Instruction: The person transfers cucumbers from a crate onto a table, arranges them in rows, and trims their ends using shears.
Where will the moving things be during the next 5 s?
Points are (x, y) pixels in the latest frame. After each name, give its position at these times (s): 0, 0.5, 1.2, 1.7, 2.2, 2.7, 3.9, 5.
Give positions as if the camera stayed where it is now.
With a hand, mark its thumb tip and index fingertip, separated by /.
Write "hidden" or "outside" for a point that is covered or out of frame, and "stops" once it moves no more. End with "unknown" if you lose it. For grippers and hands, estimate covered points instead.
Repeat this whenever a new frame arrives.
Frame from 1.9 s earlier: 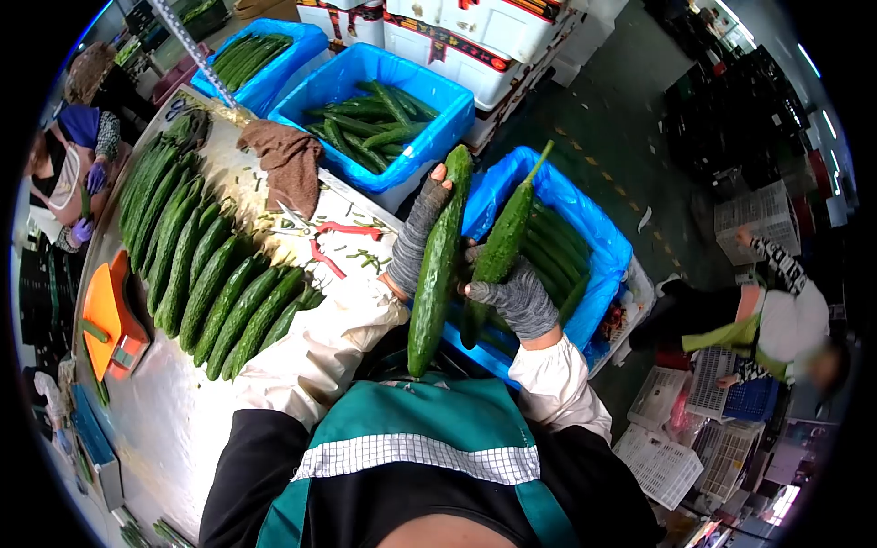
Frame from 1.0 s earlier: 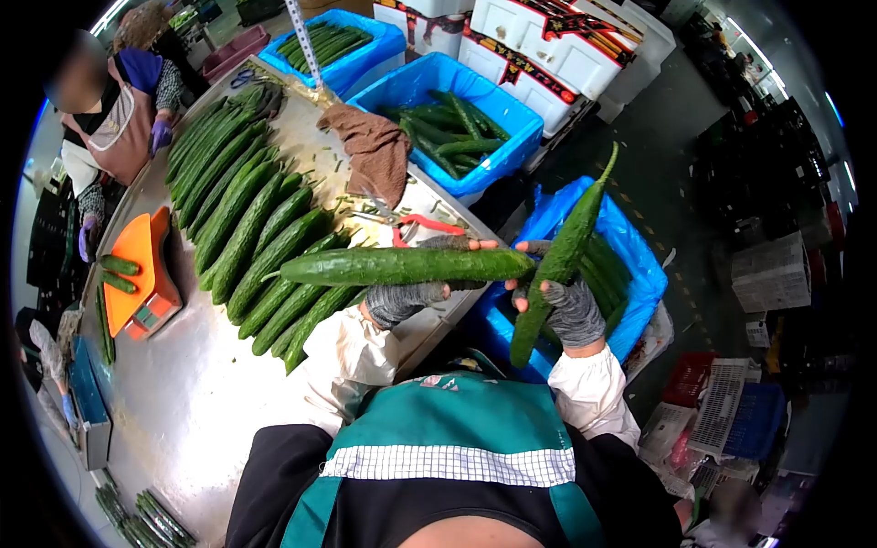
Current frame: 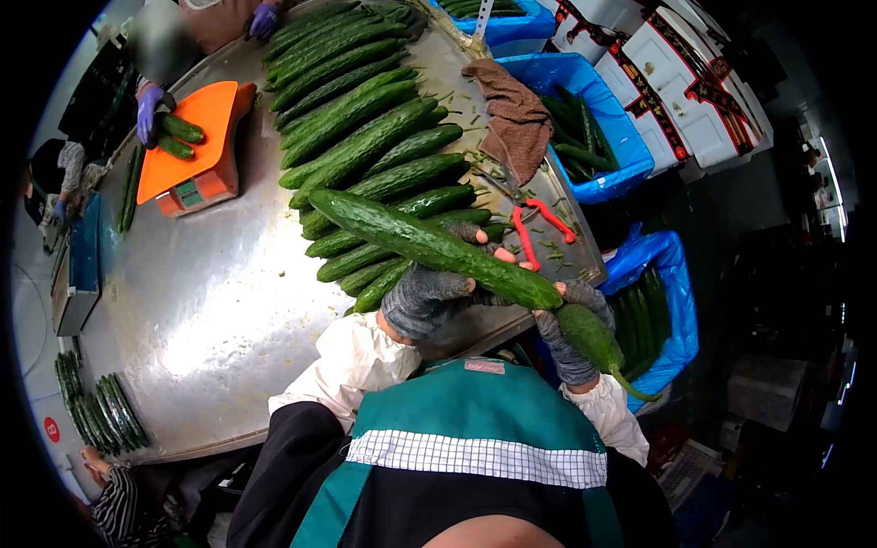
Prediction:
long green cucumber: (436, 248) (433, 233) (413, 203) (515, 139) (593, 134) hidden hidden hidden
green cucumber with long stem: (586, 336) (579, 338) (611, 288) (617, 268) (613, 255) (597, 232) (586, 235) (571, 208)
left hand: (468, 284)/(484, 235) (459, 272)/(472, 233) (424, 233)/(450, 194) (525, 147)/(528, 146) (601, 109)/(594, 112) (564, 268)/(562, 230) (525, 316)/(519, 275) (537, 290)/(538, 263)
right hand: (539, 308)/(562, 288) (525, 310)/(549, 290) (582, 277)/(589, 261) (623, 264)/(606, 242) (632, 236)/(617, 223) (634, 210)/(605, 202) (633, 220)/(609, 198) (566, 217)/(561, 206)

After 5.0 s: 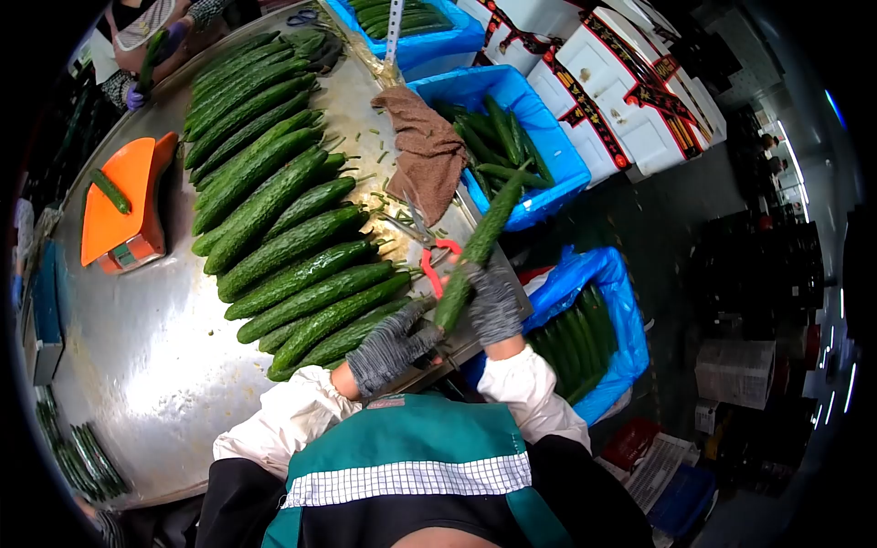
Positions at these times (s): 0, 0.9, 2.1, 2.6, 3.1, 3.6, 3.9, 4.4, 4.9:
green cucumber with long stem: (480, 249) hidden (484, 142) stops
bunch of green cucumbers: hidden hidden hidden hidden (572, 345) (605, 378) (624, 390) (621, 400) (622, 387)
left hand: (437, 348)/(439, 318) (239, 281)/(251, 273) (496, 373)/(502, 366) (496, 374)/(501, 368) (504, 378)/(510, 371) (515, 390)/(517, 378) (514, 386)/(517, 374) (525, 384)/(528, 366) (580, 369)/(589, 347)
right hand: (469, 264)/(468, 250) (567, 257)/(565, 249) (539, 322)/(544, 307) (533, 309)/(536, 303) (548, 316)/(548, 316) (616, 362)/(615, 361) (659, 396)/(654, 392) (693, 409)/(685, 409) (699, 378)/(688, 386)

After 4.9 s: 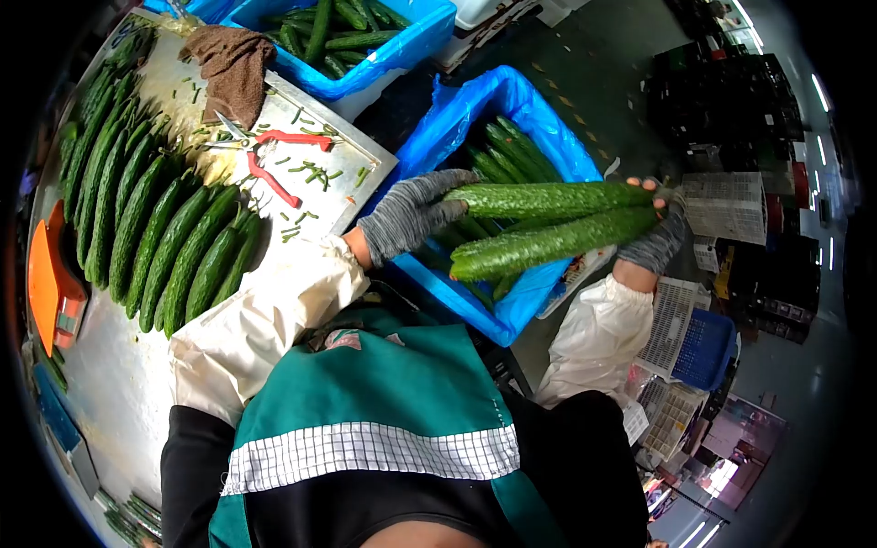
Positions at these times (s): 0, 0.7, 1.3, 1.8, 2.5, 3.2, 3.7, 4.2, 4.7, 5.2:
bunch of green cucumbers: (551, 225) (543, 187) (520, 185) (506, 198) (518, 208) (531, 234) (535, 239) (534, 249) (552, 247) (562, 238)
left hand: (465, 212)/(474, 179) (439, 188)/(431, 156) (443, 210)/(441, 186) (437, 211)/(439, 189) (450, 190)/(455, 189) (469, 197)/(469, 200) (462, 217)/(463, 214) (486, 177)/(477, 178) (565, 226)/(554, 228) (534, 195)/(528, 211)
right hand: (675, 194)/(662, 208) (679, 155)/(657, 168) (641, 146)/(633, 153) (616, 168)/(602, 170) (610, 194)/(597, 195) (608, 251)/(600, 255) (626, 255)/(618, 253) (622, 260)/(617, 252) (622, 250)/(600, 254) (654, 221)/(642, 225)

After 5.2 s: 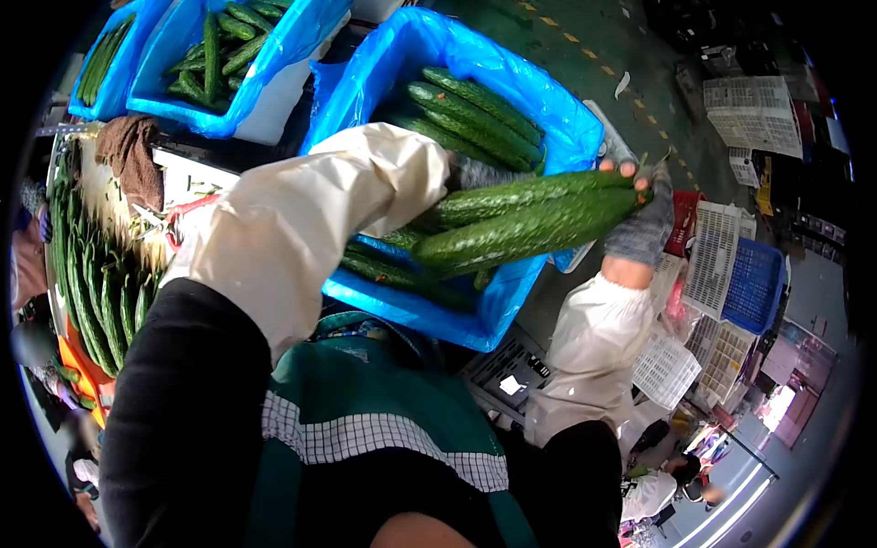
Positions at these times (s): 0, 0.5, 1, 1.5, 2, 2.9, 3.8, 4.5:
bunch of green cucumbers: (528, 219) (340, 235) (158, 355) (132, 323) (128, 337) stops
left hand: (466, 173)/(475, 190) (180, 255)/(246, 257) (124, 413)/(138, 386) (136, 414)/(138, 394) (155, 411)/(153, 402) (153, 413)/(148, 406) (198, 374)/(163, 341) (192, 340)/(185, 332)
right hand: (666, 171)/(645, 184) (507, 46)/(512, 82) (125, 220)/(132, 240) (122, 194)/(140, 199) (96, 241)/(114, 231) (106, 259)/(120, 240) (196, 334)/(180, 333) (641, 280)/(634, 276)

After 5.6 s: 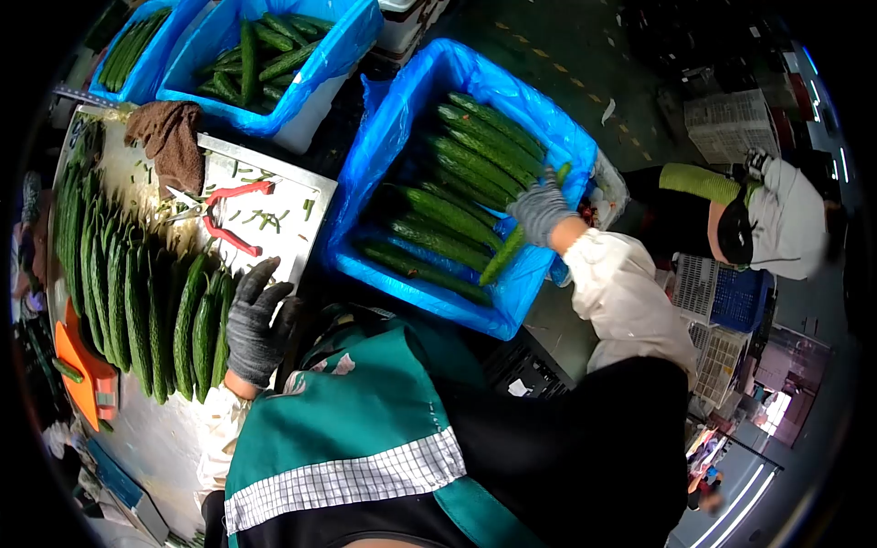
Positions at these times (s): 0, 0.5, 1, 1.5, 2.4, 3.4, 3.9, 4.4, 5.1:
slender green cucumber: (515, 240) (443, 257) (294, 314) (211, 370) (181, 378) (195, 348) stops
left hand: (291, 304)/(288, 288) (370, 285)/(364, 253) (223, 332)/(236, 333) (188, 398)/(179, 411) (161, 418)/(160, 419) (184, 415)/(179, 416) (185, 423)/(173, 426) (161, 332)/(150, 324) (239, 244)/(210, 188)
right hand: (531, 224)/(520, 211) (502, 265)/(490, 231) (343, 338)/(339, 291) (238, 376)/(235, 345) (184, 365)/(177, 353) (211, 327)/(199, 314) (186, 325)/(178, 323) (572, 184)/(573, 178) (368, 208)/(385, 178)

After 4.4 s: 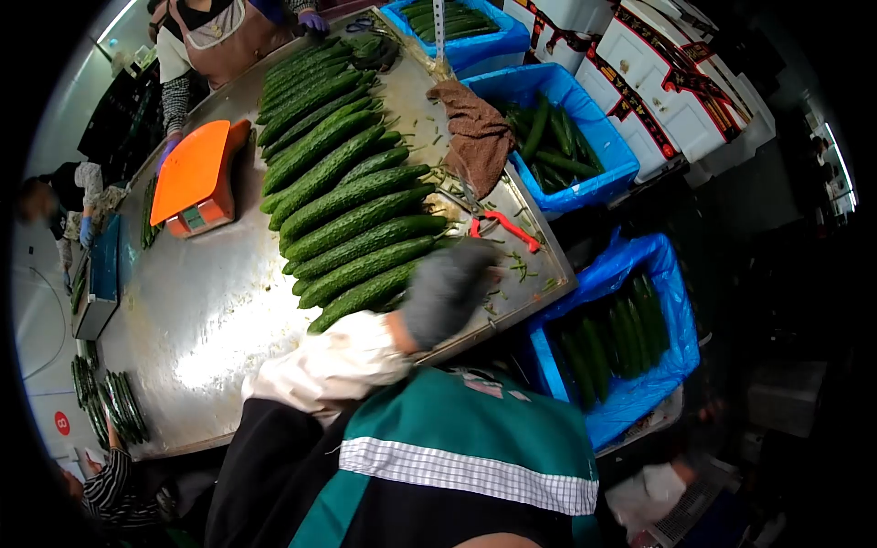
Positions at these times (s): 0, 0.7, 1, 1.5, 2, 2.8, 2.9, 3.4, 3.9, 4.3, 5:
red-handled shears: (480, 214) (480, 214) (480, 214) (501, 198) (421, 114) (409, 114) (409, 114) (430, 129) (418, 124) (426, 123) (412, 128)
left hand: (496, 276)/(502, 264) (569, 280)/(583, 237) (325, 186)/(318, 156) (327, 113)/(326, 99) (344, 114)/(344, 104) (346, 113)/(344, 104) (347, 113)/(344, 104) (355, 126)/(354, 110) stops
right hand: (695, 372)/(695, 369) (629, 320)/(644, 312) (479, 261)/(496, 230) (513, 233)/(516, 216) (437, 117)/(436, 129) (422, 125)/(428, 126) (420, 125)/(426, 127) (448, 138)/(452, 144) (434, 133)/(437, 138) (438, 135)/(442, 136) (424, 140)/(432, 134)

